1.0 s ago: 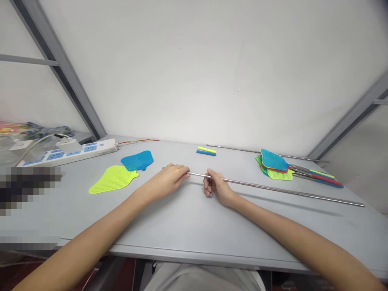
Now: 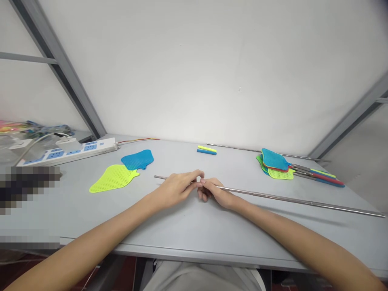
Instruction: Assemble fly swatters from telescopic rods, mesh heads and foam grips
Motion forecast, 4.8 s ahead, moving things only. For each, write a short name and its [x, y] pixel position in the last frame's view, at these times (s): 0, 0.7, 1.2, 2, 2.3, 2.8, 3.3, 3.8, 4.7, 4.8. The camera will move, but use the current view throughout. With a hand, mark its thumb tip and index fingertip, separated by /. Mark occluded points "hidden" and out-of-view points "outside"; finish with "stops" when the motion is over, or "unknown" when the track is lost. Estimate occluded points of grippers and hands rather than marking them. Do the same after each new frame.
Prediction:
silver telescopic metal rod: [251, 193] [251, 191] [245, 191] [245, 188] [245, 189] [245, 190] [246, 183] [241, 182] [243, 194] [243, 194]
left hand: [200, 183]/[203, 183] [199, 184]/[203, 186] [207, 192]/[193, 190] [204, 188]/[188, 195] [200, 188]/[188, 195] [198, 189]/[190, 195] [204, 184]/[193, 191] [197, 177]/[184, 184] [196, 179]/[182, 186] [196, 178]/[182, 187]
right hand: [203, 179]/[202, 200] [202, 183]/[201, 202] [209, 178]/[209, 198] [208, 177]/[207, 198] [205, 179]/[205, 203] [204, 179]/[203, 202] [206, 174]/[205, 192] [208, 170]/[204, 188] [205, 175]/[201, 196] [205, 175]/[201, 196]

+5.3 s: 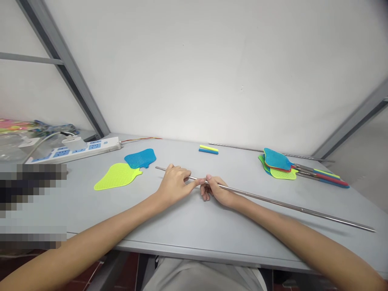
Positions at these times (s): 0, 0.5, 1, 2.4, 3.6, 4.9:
silver telescopic metal rod: [246, 193] [248, 194] [252, 189] [242, 153] [234, 167] [229, 170]
left hand: [198, 178]/[186, 186] [198, 180]/[189, 188] [201, 182]/[190, 191] [207, 182]/[204, 197] [212, 202]/[215, 212] [209, 197]/[211, 216]
right hand: [208, 175]/[203, 196] [208, 176]/[203, 196] [207, 174]/[204, 197] [232, 147]/[228, 158] [228, 154]/[233, 170] [221, 160]/[227, 177]

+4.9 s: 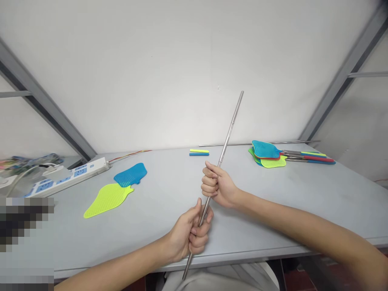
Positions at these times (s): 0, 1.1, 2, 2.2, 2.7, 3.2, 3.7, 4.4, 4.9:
silver telescopic metal rod: [217, 171] [210, 189] [209, 193] [209, 194] [212, 189] [213, 186] [215, 184] [215, 183] [218, 182]
left hand: [202, 202]/[207, 221] [204, 201]/[206, 218] [205, 199]/[208, 215] stops
right hand: [208, 163]/[216, 178] [205, 166]/[213, 177] [209, 166]/[214, 176] [209, 166]/[215, 175] [212, 164]/[217, 173] [213, 163]/[218, 171] [215, 162]/[220, 168] [216, 162]/[221, 168] [218, 162]/[223, 167]

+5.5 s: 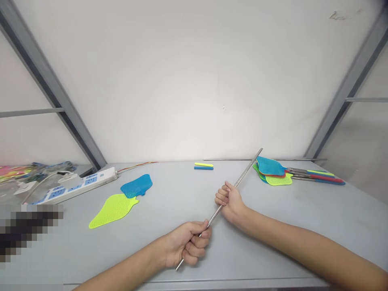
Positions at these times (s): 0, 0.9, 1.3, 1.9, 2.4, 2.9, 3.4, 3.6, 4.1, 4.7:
silver telescopic metal rod: [221, 205] [222, 209] [222, 209] [223, 208] [225, 198] [235, 184] [247, 170] [250, 167] [249, 163] [254, 153]
left hand: [208, 223]/[202, 236] [209, 225]/[203, 239] [210, 225]/[204, 240] [210, 224]/[205, 239] [210, 218]/[210, 234] [209, 216]/[214, 228] [206, 209]/[211, 226] [205, 208]/[204, 224] [208, 214]/[203, 229] [208, 215]/[200, 229]
right hand: [225, 182]/[229, 193] [224, 185]/[228, 196] [223, 187]/[228, 199] [223, 187]/[229, 197] [222, 182]/[230, 188] [231, 170]/[239, 176] [240, 163]/[248, 166] [243, 158]/[251, 164] [239, 154]/[244, 165] [241, 152]/[243, 170]

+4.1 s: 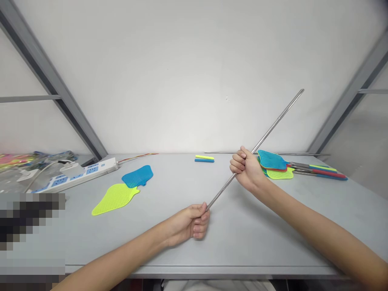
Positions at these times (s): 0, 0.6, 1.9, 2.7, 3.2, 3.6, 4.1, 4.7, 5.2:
silver telescopic metal rod: [250, 156] [257, 146] [260, 146] [257, 144] stops
left hand: [207, 205]/[202, 219] [207, 205]/[199, 218] [208, 208]/[200, 219] [210, 207]/[203, 224] [210, 210]/[207, 228] [210, 210]/[207, 227] [210, 208]/[204, 225] stops

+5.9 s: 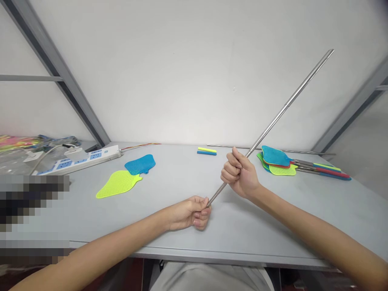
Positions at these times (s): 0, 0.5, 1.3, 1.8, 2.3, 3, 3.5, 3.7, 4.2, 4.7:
silver telescopic metal rod: [258, 141] [257, 142] [254, 146] [252, 148] [250, 151] [252, 150] [252, 152] [248, 151] [253, 141] [247, 139]
left hand: [211, 200]/[199, 212] [211, 201]/[201, 215] [210, 201]/[201, 214] [210, 202]/[202, 215] [210, 202]/[201, 216] [211, 204]/[202, 218] [211, 201]/[204, 217] [212, 197]/[206, 215] [212, 192]/[218, 205] [218, 203]/[222, 208]
right hand: [234, 149]/[240, 168] [235, 149]/[240, 168] [231, 154]/[236, 172] [228, 157]/[234, 175] [226, 161]/[232, 178] [227, 162]/[231, 180] [224, 163]/[230, 181] [225, 160]/[230, 178] [226, 153]/[231, 169] [224, 152]/[229, 167]

